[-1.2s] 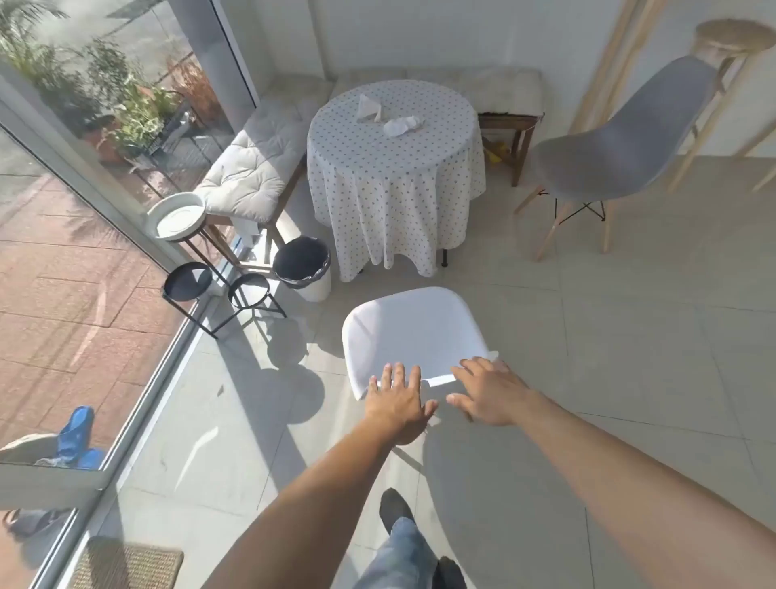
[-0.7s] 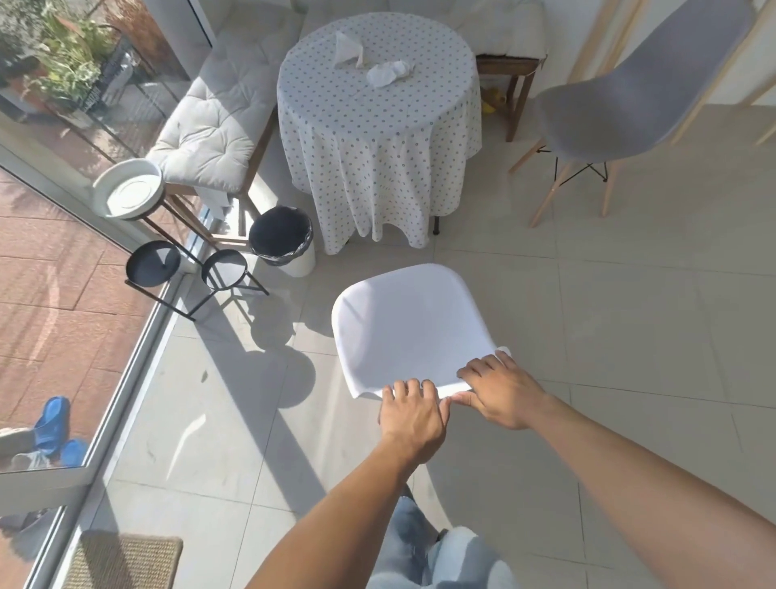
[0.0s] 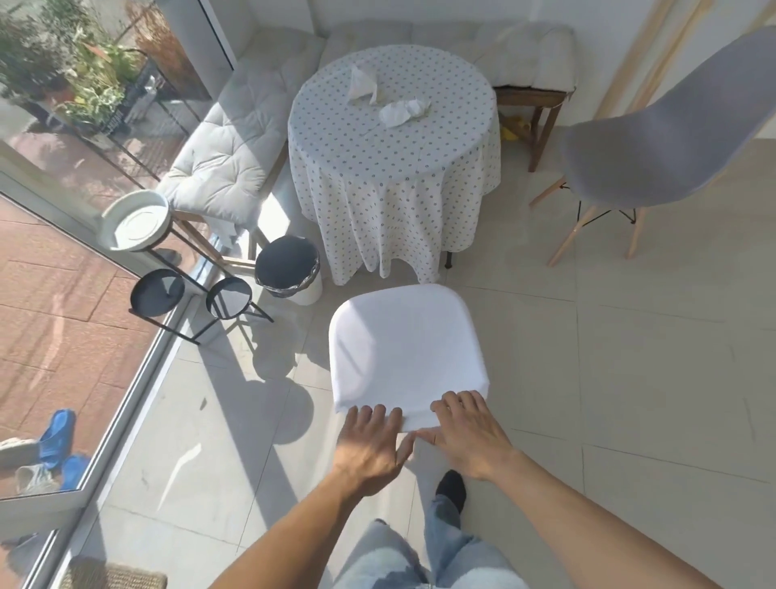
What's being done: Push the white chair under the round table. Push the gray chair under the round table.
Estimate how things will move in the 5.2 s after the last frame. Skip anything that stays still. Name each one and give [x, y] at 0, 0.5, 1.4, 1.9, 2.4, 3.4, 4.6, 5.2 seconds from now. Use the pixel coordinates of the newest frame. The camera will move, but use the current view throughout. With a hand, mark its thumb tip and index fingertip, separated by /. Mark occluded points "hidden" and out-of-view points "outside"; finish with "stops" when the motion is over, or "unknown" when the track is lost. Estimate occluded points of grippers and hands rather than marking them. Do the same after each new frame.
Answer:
white chair: [409, 352] [395, 289] [379, 220] [396, 238] stops
gray chair: [655, 152] [655, 152] [655, 152] [655, 152] [655, 152] [655, 152] [655, 152] [651, 137]
left hand: [411, 430]/[389, 422] [396, 337]/[376, 335] [360, 219]/[348, 219] [432, 166]/[435, 147] [641, 83]/[623, 61] [672, 12]/[636, 8] outside outside/[768, 72]
right hand: [420, 427]/[439, 409] [409, 331]/[426, 328] [371, 215]/[390, 218] [467, 169]/[483, 161] [698, 73]/[711, 64] [714, 3]/outside outside outside/[761, 50]

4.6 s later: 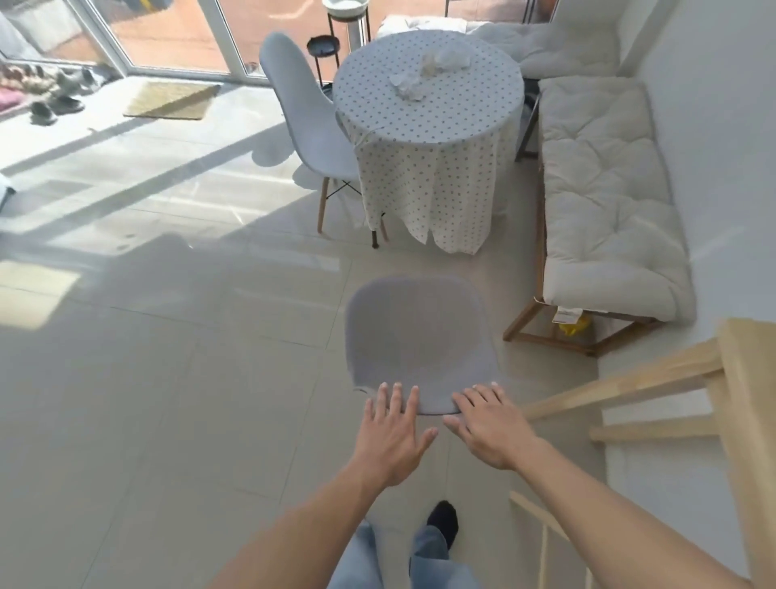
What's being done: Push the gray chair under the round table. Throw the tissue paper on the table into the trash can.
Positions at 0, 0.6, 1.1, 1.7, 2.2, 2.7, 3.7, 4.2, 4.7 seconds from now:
gray chair: [421, 346] [424, 336] [427, 267] [440, 196] [448, 177] stops
crumpled white tissue: [407, 86] [407, 86] [407, 86] [407, 86] [407, 86] [407, 86] [407, 86] [402, 82] [425, 75]
left hand: [435, 424]/[411, 385] [444, 399]/[420, 383] [432, 297]/[414, 290] [441, 195]/[425, 197] [427, 171]/[425, 172] [383, 101]/[381, 90] [375, 17]/[377, 6] [414, 32]/[421, 25] [430, 67]/[457, 60]
right hand: [448, 415]/[456, 397] [452, 391]/[461, 383] [438, 291]/[453, 296] [449, 189]/[461, 197] [449, 167]/[459, 171] [410, 108]/[434, 109] [392, 60]/[408, 56] [407, 93]/[408, 81] [418, 85]/[423, 76]

